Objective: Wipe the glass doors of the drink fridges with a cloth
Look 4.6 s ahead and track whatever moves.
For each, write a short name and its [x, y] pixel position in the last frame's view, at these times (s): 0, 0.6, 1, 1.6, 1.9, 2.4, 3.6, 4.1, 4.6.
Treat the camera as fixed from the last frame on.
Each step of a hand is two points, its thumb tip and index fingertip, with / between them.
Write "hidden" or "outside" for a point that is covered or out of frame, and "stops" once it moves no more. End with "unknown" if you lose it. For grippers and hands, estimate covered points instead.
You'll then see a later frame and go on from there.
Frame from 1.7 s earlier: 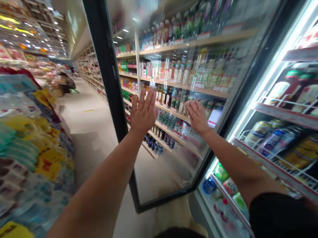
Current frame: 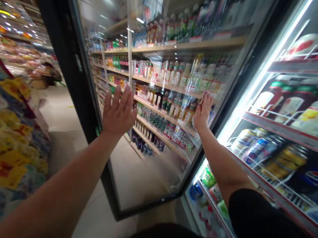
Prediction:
pale patterned cloth: [203, 101] [164, 103] [149, 78] [166, 70] [159, 102] [186, 101] [135, 104] [138, 113] [140, 108]
left hand: [137, 111]/[134, 91] [136, 110]/[134, 92] [136, 110]/[134, 92] [136, 110]/[133, 92] [136, 110]/[133, 93] [136, 110]/[133, 92] [140, 117]/[136, 104] [137, 120]/[144, 110] [152, 120]/[153, 108]
right hand: [198, 109]/[203, 97] [169, 106]/[163, 91] [156, 85]/[146, 72] [163, 90]/[156, 72] [166, 110]/[153, 102] [181, 112]/[178, 100] [141, 117]/[137, 96] [172, 110]/[172, 96] [172, 109]/[170, 96]

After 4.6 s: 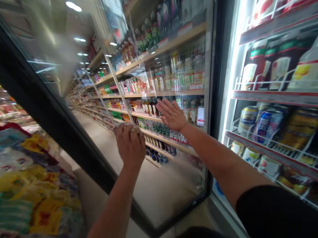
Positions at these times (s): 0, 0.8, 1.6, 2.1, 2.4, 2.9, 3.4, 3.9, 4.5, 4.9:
pale patterned cloth: [127, 130] [118, 142] [102, 112] [130, 113] [99, 95] [100, 100] [110, 100] [126, 112] [131, 129] [137, 134]
left hand: [143, 136]/[139, 125] [131, 147]/[127, 133] [125, 125]/[120, 109] [139, 123]/[140, 109] [127, 114]/[121, 95] [129, 117]/[121, 101] [134, 116]/[129, 100] [136, 125]/[138, 110] [135, 139]/[141, 128] [136, 141]/[144, 130]

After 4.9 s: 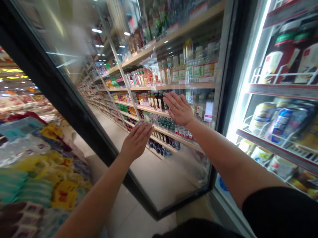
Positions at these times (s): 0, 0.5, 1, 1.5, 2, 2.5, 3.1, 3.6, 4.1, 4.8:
pale patterned cloth: [143, 128] [142, 125] [133, 116] [132, 106] [130, 94] [159, 114] [173, 82] [171, 113] [167, 84] [168, 90]
left hand: [143, 134]/[151, 124] [143, 136]/[151, 125] [140, 129]/[146, 118] [143, 122]/[147, 108] [149, 110]/[147, 93] [161, 115]/[155, 94] [148, 121]/[141, 105] stops
right hand: [169, 110]/[162, 99] [169, 111]/[162, 99] [169, 111]/[162, 99] [169, 110]/[162, 99] [169, 111]/[162, 99] [161, 112]/[157, 97] [174, 90]/[170, 74] [164, 107]/[165, 104] [173, 89]/[167, 76] [172, 99]/[162, 91]

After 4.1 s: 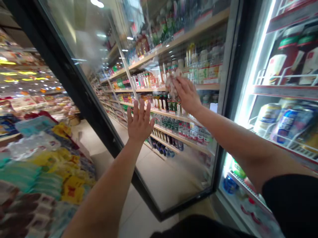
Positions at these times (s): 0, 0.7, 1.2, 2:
pale patterned cloth: [175, 85] [175, 91] [180, 88] [210, 90]
right hand: [181, 89]/[174, 78] [179, 99]/[170, 91] [182, 97]/[174, 87] [209, 96]/[211, 83]

